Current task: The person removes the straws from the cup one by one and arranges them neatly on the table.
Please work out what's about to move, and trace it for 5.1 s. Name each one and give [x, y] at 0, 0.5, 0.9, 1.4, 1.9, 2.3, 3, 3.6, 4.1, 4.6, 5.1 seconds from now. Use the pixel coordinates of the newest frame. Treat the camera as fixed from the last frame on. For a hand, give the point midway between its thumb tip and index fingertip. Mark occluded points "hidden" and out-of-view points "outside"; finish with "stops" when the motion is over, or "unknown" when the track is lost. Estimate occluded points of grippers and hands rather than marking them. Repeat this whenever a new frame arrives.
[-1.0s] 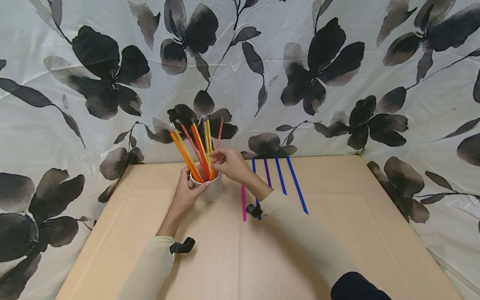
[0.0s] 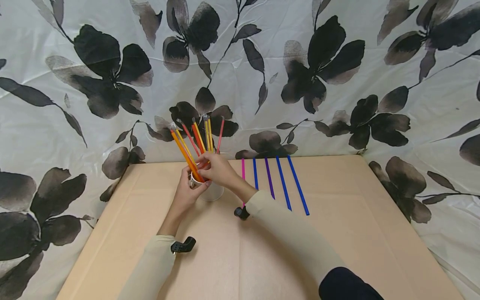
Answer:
orange straw: [188, 159] [188, 160] [186, 162] [188, 159] [189, 158] [189, 155] [192, 147] [195, 142] [202, 134] [210, 129] [224, 129]
right hand: [195, 167] [191, 170] [189, 171] [194, 168] [195, 168] [194, 167] [195, 158] [196, 153] [202, 144] [209, 136] [222, 135]

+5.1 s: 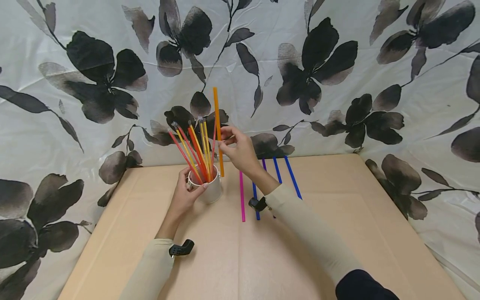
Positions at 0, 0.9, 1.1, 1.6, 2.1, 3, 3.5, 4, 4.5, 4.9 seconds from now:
orange straw: [219, 132] [236, 141] [244, 144] [257, 148] [273, 150] [296, 161] [305, 175] [309, 180] [310, 185] [310, 188]
right hand: [217, 137] [237, 145] [244, 147] [257, 150] [273, 150] [295, 160] [304, 172] [308, 176] [309, 181] [308, 185]

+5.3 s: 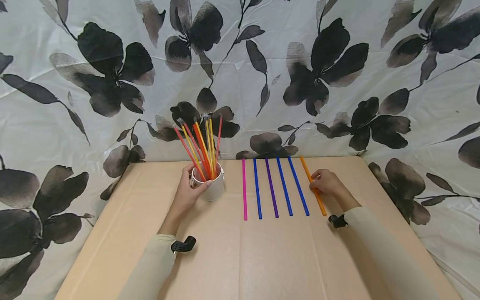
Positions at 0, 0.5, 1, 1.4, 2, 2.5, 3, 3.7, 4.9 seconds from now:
right hand: [311, 183] [311, 186] [310, 186] [310, 183] [301, 172] [285, 164] [266, 160] [236, 158] [200, 158]

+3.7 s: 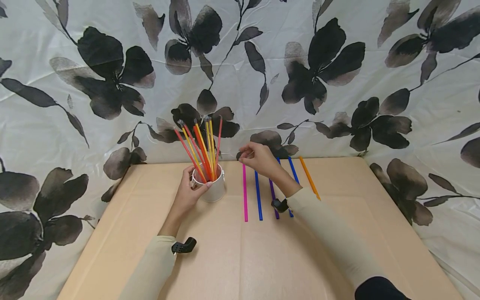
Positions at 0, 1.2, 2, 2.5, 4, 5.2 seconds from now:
red straw: [204, 154] [202, 153] [198, 156] [198, 156] [232, 137] [302, 162]
right hand: [238, 156] [203, 157] [198, 157] [198, 160] [228, 132] [298, 154]

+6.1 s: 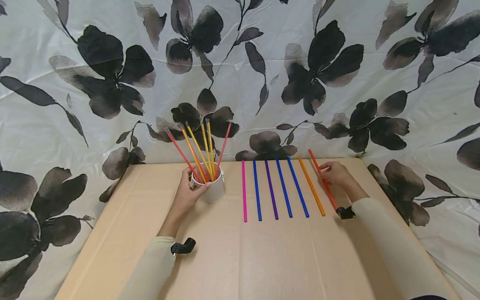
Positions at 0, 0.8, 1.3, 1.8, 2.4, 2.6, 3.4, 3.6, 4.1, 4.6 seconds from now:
right hand: [319, 173] [320, 177] [321, 178] [310, 166] [268, 159] [256, 158] [225, 158] [221, 159] [214, 159] [215, 158]

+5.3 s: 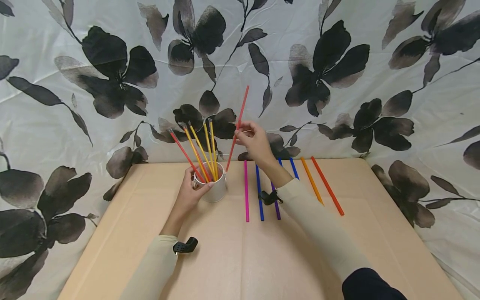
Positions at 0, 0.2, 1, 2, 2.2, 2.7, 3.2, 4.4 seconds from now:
red pencil: [238, 128] [241, 131] [251, 170] [257, 208] [257, 209] [257, 212] [257, 215] [254, 216]
right hand: [234, 129] [238, 131] [248, 162] [252, 202] [252, 203] [250, 206] [250, 207] [248, 204]

